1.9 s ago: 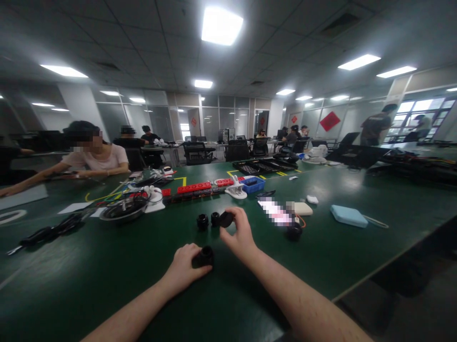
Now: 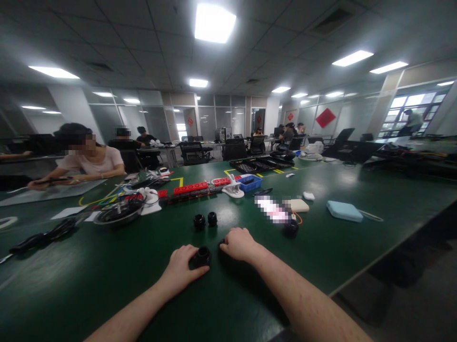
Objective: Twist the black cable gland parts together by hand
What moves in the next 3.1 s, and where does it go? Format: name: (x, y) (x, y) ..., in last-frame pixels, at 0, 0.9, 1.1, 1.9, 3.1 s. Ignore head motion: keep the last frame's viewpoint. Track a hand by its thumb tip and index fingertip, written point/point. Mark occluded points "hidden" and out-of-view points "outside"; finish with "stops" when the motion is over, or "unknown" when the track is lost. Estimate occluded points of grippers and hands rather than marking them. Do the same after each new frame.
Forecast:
black threaded cable gland body: (201, 256) (201, 254) (200, 254) (199, 255) (235, 225)
black cable gland cap nut: (223, 244) (218, 245) (218, 247) hidden (218, 256)
left hand: (208, 265)/(203, 256) (207, 264)/(202, 253) (207, 263)/(202, 254) (205, 264)/(202, 255) (205, 263)/(199, 240)
right hand: (221, 244)/(228, 247) (219, 248)/(223, 247) (220, 251)/(223, 248) (204, 253)/(209, 246) (231, 233)/(234, 224)

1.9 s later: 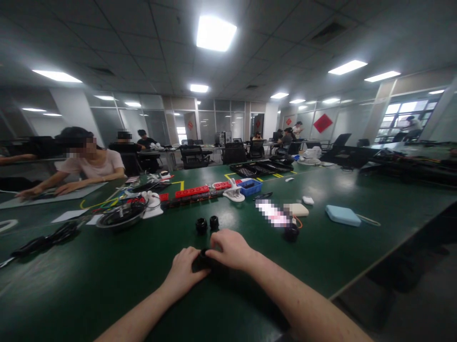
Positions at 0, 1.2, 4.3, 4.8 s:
black threaded cable gland body: (203, 258) (237, 229) (306, 229) (305, 229)
left hand: (208, 268)/(205, 258) (208, 267)/(202, 244) unknown
right hand: (208, 257)/(213, 250) (234, 237)/(236, 228) (303, 232)/(304, 223) (303, 231)/(305, 222)

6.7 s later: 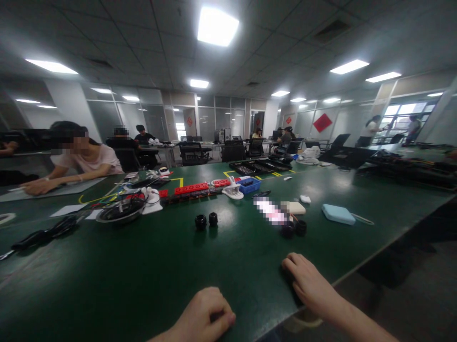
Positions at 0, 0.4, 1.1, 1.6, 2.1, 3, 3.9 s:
black cable gland cap nut: (286, 269) (322, 245) (322, 208) (308, 210) (300, 218) (297, 222) (296, 222)
right hand: (302, 283)/(285, 275) (331, 254)/(319, 247) (313, 206)/(317, 205) (302, 211)/(311, 214) (295, 216)/(294, 215) (296, 221)/(292, 223) (297, 220)/(294, 220)

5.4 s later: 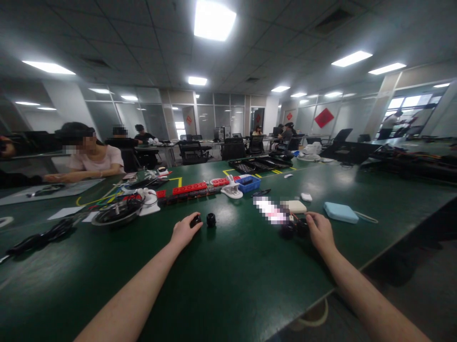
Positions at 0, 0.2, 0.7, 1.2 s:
black assembled cable gland: (196, 221) (196, 221) (173, 226) (153, 235)
left hand: (202, 223)/(200, 214) (201, 223)/(199, 215) (179, 228)/(177, 220) (160, 236)/(159, 227)

